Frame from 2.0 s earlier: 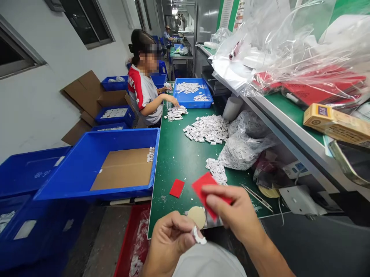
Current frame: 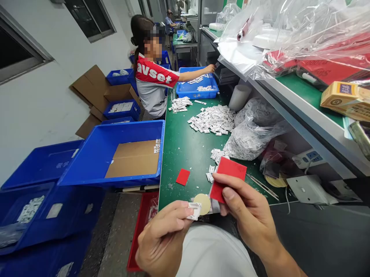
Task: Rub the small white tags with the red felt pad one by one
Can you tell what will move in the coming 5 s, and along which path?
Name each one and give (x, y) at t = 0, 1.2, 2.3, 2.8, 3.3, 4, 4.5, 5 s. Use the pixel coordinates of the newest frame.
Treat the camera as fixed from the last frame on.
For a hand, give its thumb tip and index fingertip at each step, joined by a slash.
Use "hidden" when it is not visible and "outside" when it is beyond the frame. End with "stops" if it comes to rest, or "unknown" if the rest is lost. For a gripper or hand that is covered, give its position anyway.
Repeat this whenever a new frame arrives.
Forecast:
red felt pad with gray back: (228, 179) (224, 189) (252, 217) (286, 184) (274, 189) (215, 201) (197, 206) (206, 184)
small white tag: (194, 211) (195, 227) (220, 194) hidden hidden hidden hidden hidden
left hand: (192, 212)/(183, 226) (191, 227)/(178, 253) (222, 199)/(216, 190) (244, 132)/(238, 130) (220, 153)/(217, 149) (203, 191)/(190, 182) (196, 209)/(170, 198) unknown
right hand: (222, 187)/(211, 176) (220, 206)/(207, 187) (256, 226)/(234, 214) (291, 199)/(275, 186) (275, 187)/(258, 184) (222, 198)/(208, 186) (205, 203)/(194, 189) (206, 197)/(196, 183)

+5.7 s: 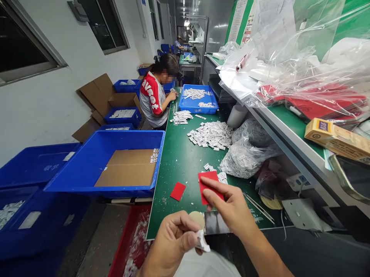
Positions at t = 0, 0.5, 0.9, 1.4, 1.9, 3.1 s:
red felt pad with gray back: (210, 187) (210, 203) (222, 194) (215, 187) (219, 192) (230, 202)
small white tag: (202, 242) (196, 240) (190, 221) (191, 230) (187, 245) (193, 238)
left hand: (196, 235)/(196, 234) (191, 237)/(189, 234) (186, 225)/(182, 224) (188, 235)/(183, 230) (182, 253)/(180, 254) (185, 263)/(194, 267)
right hand: (204, 208)/(195, 196) (202, 202)/(194, 192) (225, 199)/(215, 191) (204, 210)/(194, 203) (215, 192)/(205, 182) (223, 210)/(212, 200)

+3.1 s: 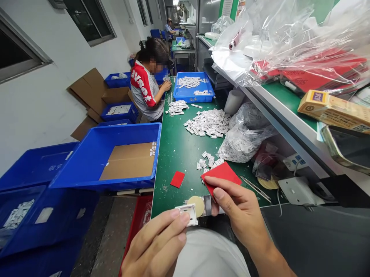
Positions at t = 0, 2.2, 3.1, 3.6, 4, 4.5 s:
red felt pad with gray back: (221, 180) (262, 173) (241, 177) (208, 169) (223, 171) (207, 182)
small white tag: hidden hidden (202, 169) (189, 187) (178, 179) (193, 185)
left hand: (180, 236)/(186, 238) (243, 117)/(239, 116) (204, 167)/(202, 164) (193, 202)/(167, 190) (179, 180)/(173, 175) (189, 183)/(191, 182)
right hand: (214, 188)/(204, 179) (266, 177)/(257, 172) (252, 176)/(230, 165) (209, 190)/(199, 171) (219, 187)/(218, 166) (212, 195)/(196, 187)

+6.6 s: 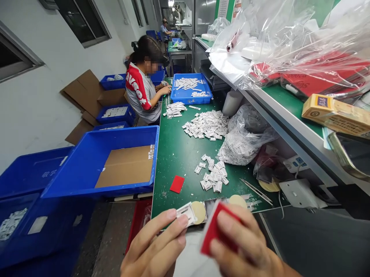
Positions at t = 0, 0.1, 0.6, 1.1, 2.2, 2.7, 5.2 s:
red felt pad with gray back: (221, 231) (210, 203) (206, 212) (225, 217) (211, 201) (222, 198) (226, 191)
small white tag: (186, 215) (187, 216) (186, 219) (187, 226) (187, 219) (186, 230) (192, 198)
left hand: (179, 239)/(183, 243) (181, 241)/(184, 245) (187, 235)/(178, 250) (183, 249)/(184, 256) (187, 229)/(168, 252) (178, 228)/(162, 231) (187, 197)/(184, 188)
right hand: (220, 219)/(207, 204) (220, 215)/(207, 199) (214, 218)/(204, 199) (241, 229)/(208, 186) (203, 214)/(194, 205) (226, 189)/(216, 185) (232, 185)/(215, 179)

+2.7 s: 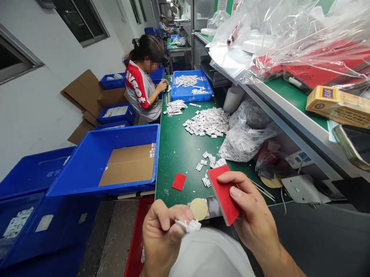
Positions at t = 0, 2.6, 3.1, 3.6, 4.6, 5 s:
red felt pad with gray back: (225, 194) (229, 187) (254, 209) (264, 189) (223, 188) (205, 222)
small white tag: (188, 225) (194, 194) (217, 171) hidden hidden hidden
small white tag: hidden hidden hidden hidden (188, 192) (194, 201)
left hand: (181, 223)/(165, 226) (190, 193)/(186, 184) (216, 168)/(212, 170) (210, 143)/(207, 142) (193, 190)/(191, 181) (192, 209)/(172, 197)
right hand: (229, 184)/(219, 180) (235, 180)/(218, 175) (271, 229)/(249, 243) (265, 197)/(254, 188) (219, 187)/(209, 186) (208, 210)/(192, 214)

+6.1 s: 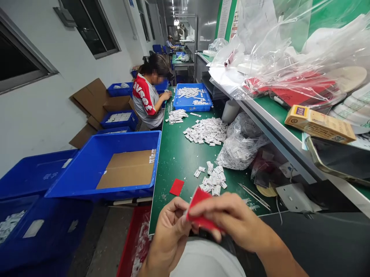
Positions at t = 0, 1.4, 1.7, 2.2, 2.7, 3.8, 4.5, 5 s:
red felt pad with gray back: (203, 210) hidden (203, 208) (210, 194) (208, 197) (201, 252) (251, 196) (246, 192)
small white tag: hidden (187, 214) (191, 219) (186, 219) (190, 211) (193, 209) hidden hidden
left hand: (187, 216)/(186, 212) (185, 225)/(190, 223) (183, 230)/(191, 232) (186, 219)/(179, 217) (187, 219)/(184, 222) (192, 201)/(196, 199) (228, 126)/(222, 121) (204, 172)/(201, 166)
right hand: (204, 207)/(190, 212) (213, 232)/(195, 242) (209, 208)/(191, 207) (210, 196)/(198, 188) (207, 199)/(194, 188) (215, 269)/outside (252, 190)/(254, 178) (250, 193)/(250, 177)

